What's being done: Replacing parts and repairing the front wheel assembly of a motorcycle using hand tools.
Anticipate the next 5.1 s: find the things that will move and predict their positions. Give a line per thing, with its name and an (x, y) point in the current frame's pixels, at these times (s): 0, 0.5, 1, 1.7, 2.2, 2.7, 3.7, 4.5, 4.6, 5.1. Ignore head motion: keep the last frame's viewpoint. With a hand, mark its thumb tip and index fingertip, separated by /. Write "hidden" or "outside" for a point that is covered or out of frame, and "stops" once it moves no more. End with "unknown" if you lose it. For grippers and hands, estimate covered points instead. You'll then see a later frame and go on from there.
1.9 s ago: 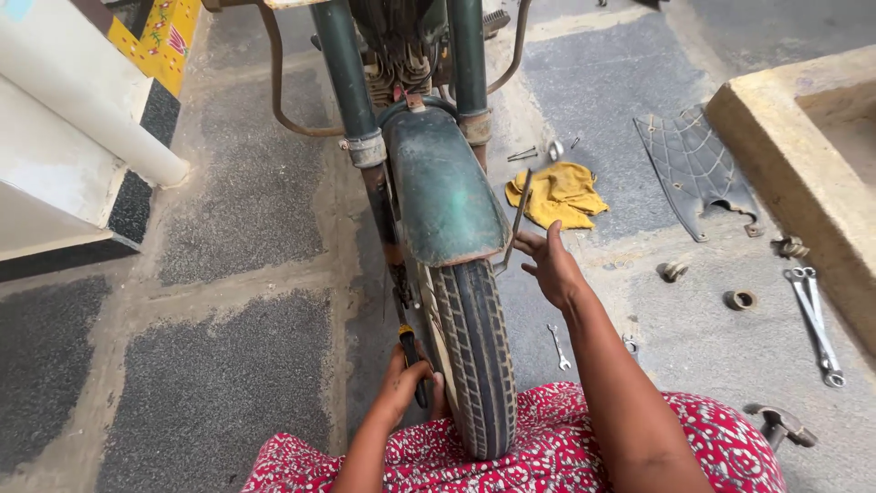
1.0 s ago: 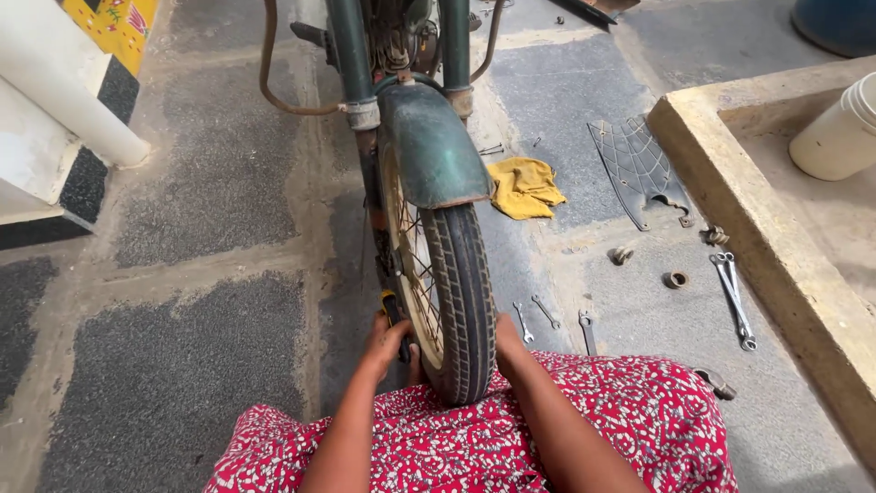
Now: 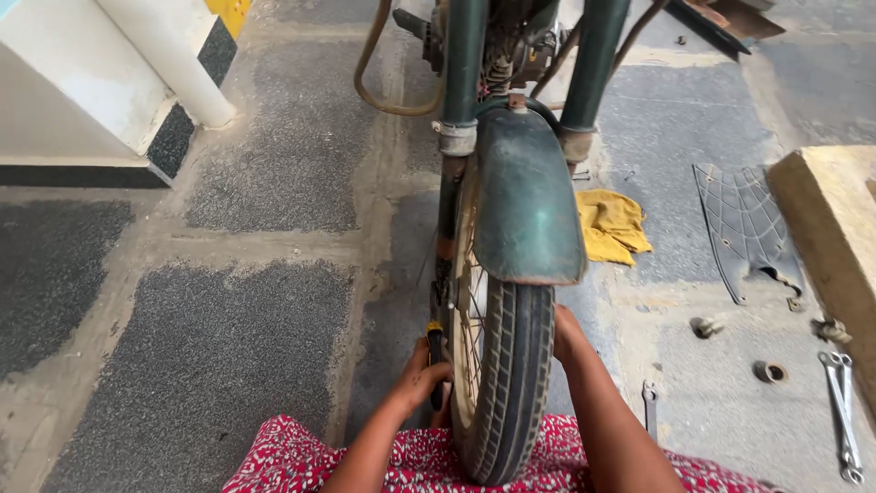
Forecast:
long silver ring spanner: hidden hidden (609, 267) hidden hidden hidden (591, 257) hidden hidden hidden
right hand: (542, 297)/(529, 309) (557, 253)/(549, 246) (729, 269)/(649, 236) (624, 382)/(613, 371) (591, 372)/(586, 358) (546, 306)/(536, 310) (716, 227)/(648, 198) (586, 410)/(577, 398) (582, 409)/(574, 398) (553, 303)/(541, 302)

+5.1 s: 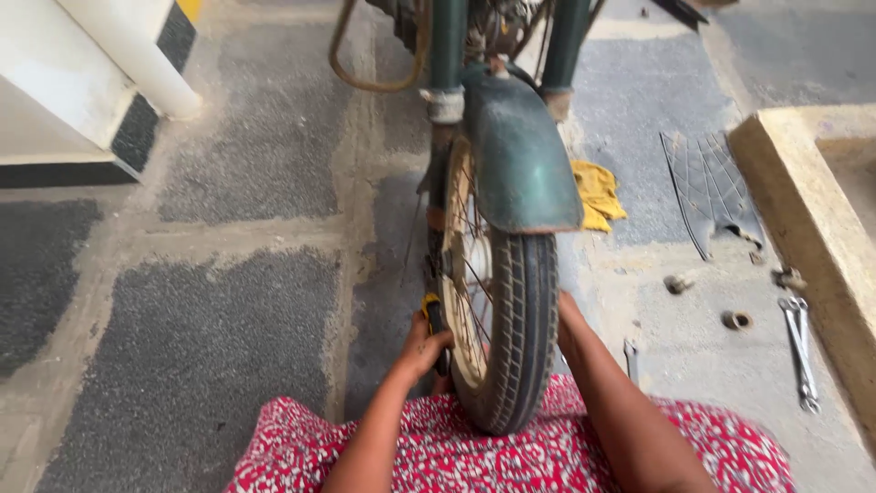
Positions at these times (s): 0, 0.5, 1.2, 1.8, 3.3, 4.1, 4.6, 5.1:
long silver ring spanner: hidden hidden (594, 267) (558, 359) (599, 185) (563, 348) hidden hidden
right hand: (545, 273)/(532, 273) (553, 201)/(530, 197) (717, 253)/(653, 244) (561, 380)/(571, 383) (630, 176)/(605, 175) (566, 370)/(572, 374) (558, 364)/(558, 365) (537, 298)/(529, 297)

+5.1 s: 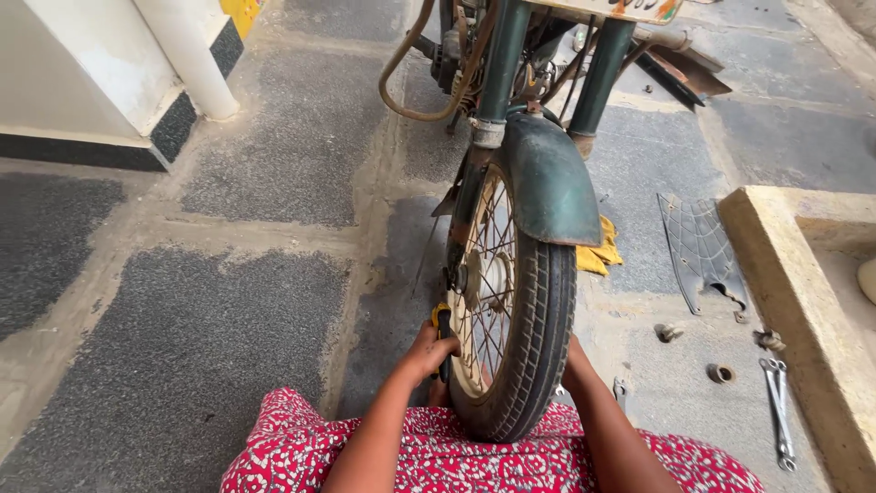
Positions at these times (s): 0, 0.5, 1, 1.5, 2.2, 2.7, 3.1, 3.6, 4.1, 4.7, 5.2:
long silver ring spanner: hidden hidden hidden (601, 284) (556, 394) hidden hidden hidden hidden hidden (595, 281)
right hand: (544, 326)/(535, 325) (535, 262)/(522, 261) (579, 227)/(550, 229) (700, 276)/(664, 267) (562, 404)/(562, 405) (559, 393)/(555, 383) (561, 392)/(555, 380) (546, 357)/(549, 341) (526, 286)/(520, 281) (572, 208)/(560, 203) (655, 277)/(647, 270)

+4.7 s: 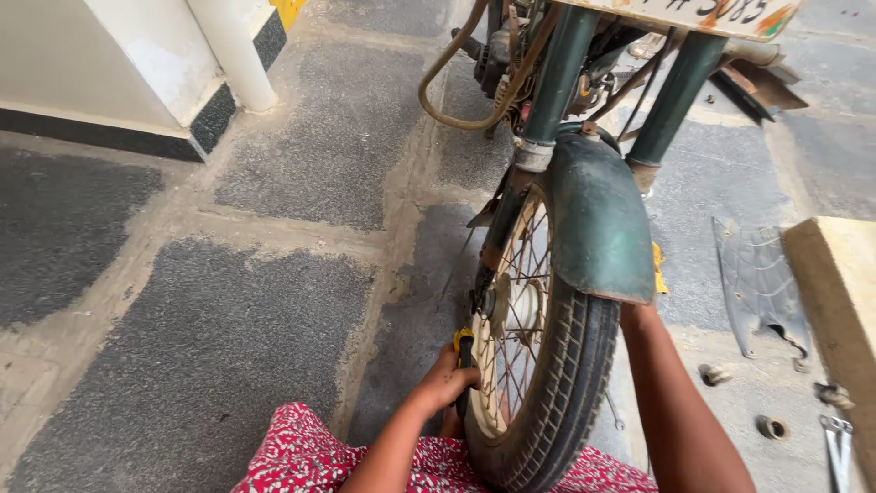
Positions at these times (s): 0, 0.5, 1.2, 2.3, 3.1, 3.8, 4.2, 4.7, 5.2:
long silver ring spanner: hidden (646, 333) hidden hidden (656, 363) hidden hidden hidden (672, 247)
left hand: (477, 379)/(463, 346) (476, 379)/(464, 357) (478, 377)/(463, 357) (480, 377)/(470, 365) (483, 371)/(473, 357) (485, 377)/(474, 359) (485, 379)/(472, 359) (487, 379)/(471, 355) (482, 379)/(467, 352)
right hand: (624, 243)/(609, 236) (723, 339)/(712, 327) (611, 437)/(607, 400) (608, 259)/(601, 243) (714, 370)/(692, 376) (595, 444)/(595, 436) (595, 380)/(587, 380) (597, 274)/(583, 268) (730, 243)/(694, 228)

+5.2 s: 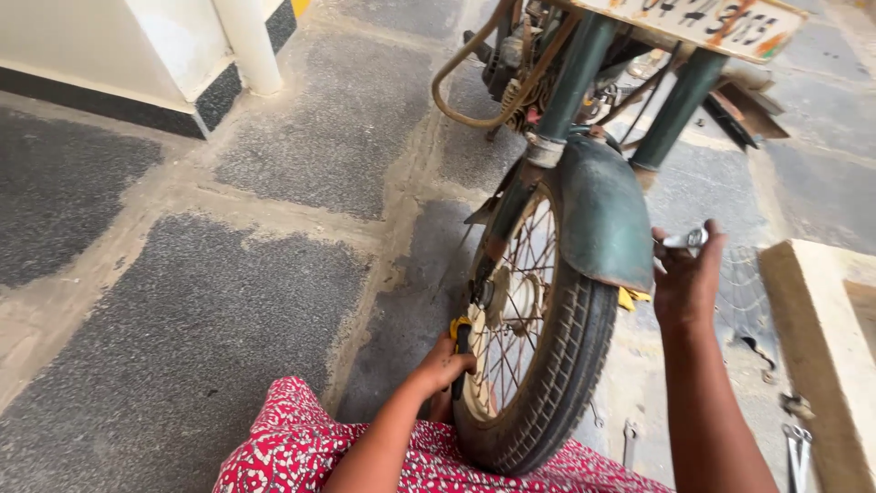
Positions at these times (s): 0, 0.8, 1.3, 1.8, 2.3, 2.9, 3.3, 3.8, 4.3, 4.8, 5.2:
long silver ring spanner: (664, 244) (617, 409) (588, 423) (572, 444) (591, 399) (618, 333) (639, 280) (607, 383) (591, 402) (589, 403) (583, 399)
left hand: (474, 364)/(460, 340) (478, 367)/(464, 345) (476, 366)/(462, 343) (475, 367)/(459, 342) (476, 355)/(461, 329) (474, 353)/(462, 333) (476, 354)/(464, 334) (481, 349)/(467, 333) stops
right hand: (718, 242)/(685, 228) (634, 443)/(629, 410) (591, 444)/(591, 409) (568, 420)/(568, 415) (568, 324)/(555, 320) (606, 253)/(593, 251) (733, 255)/(702, 253) (634, 426)/(623, 421) (601, 445)/(597, 443) (601, 442)/(595, 438) (588, 396)/(580, 383)

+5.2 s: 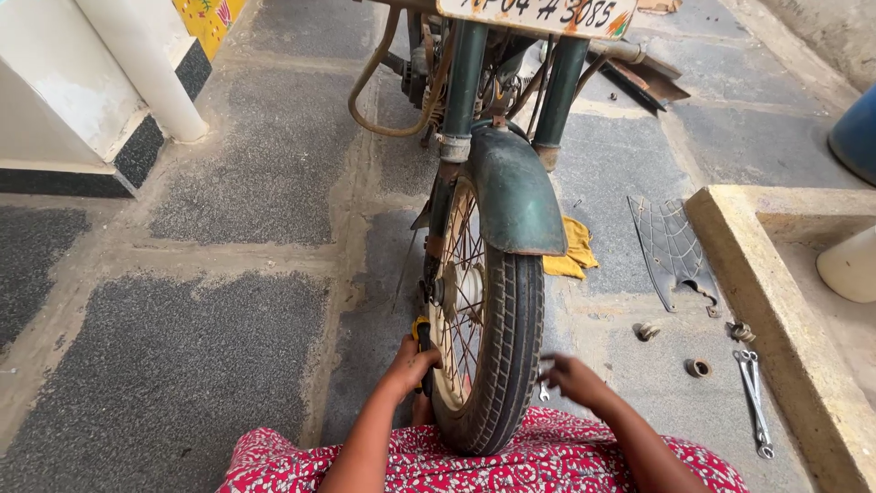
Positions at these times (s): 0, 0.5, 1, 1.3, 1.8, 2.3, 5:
long silver ring spanner: (542, 379) (550, 294) (558, 203) (561, 281) (541, 340) (528, 341) hidden
pliers with yellow and black handles: (422, 329) (424, 327) (421, 328) (414, 334) (410, 332) (415, 333) (401, 356)
left hand: (436, 353)/(425, 342) (439, 355)/(426, 338) (435, 358)/(426, 341) (428, 359)/(422, 347) (423, 358)/(421, 349) (428, 361)/(425, 353) (411, 369)/(411, 386)
right hand: (545, 376)/(537, 365) (507, 284)/(496, 282) (543, 225)/(536, 212) (607, 257)/(603, 251) (573, 382)/(567, 379) (535, 383)/(533, 399) (591, 464)/(604, 465)

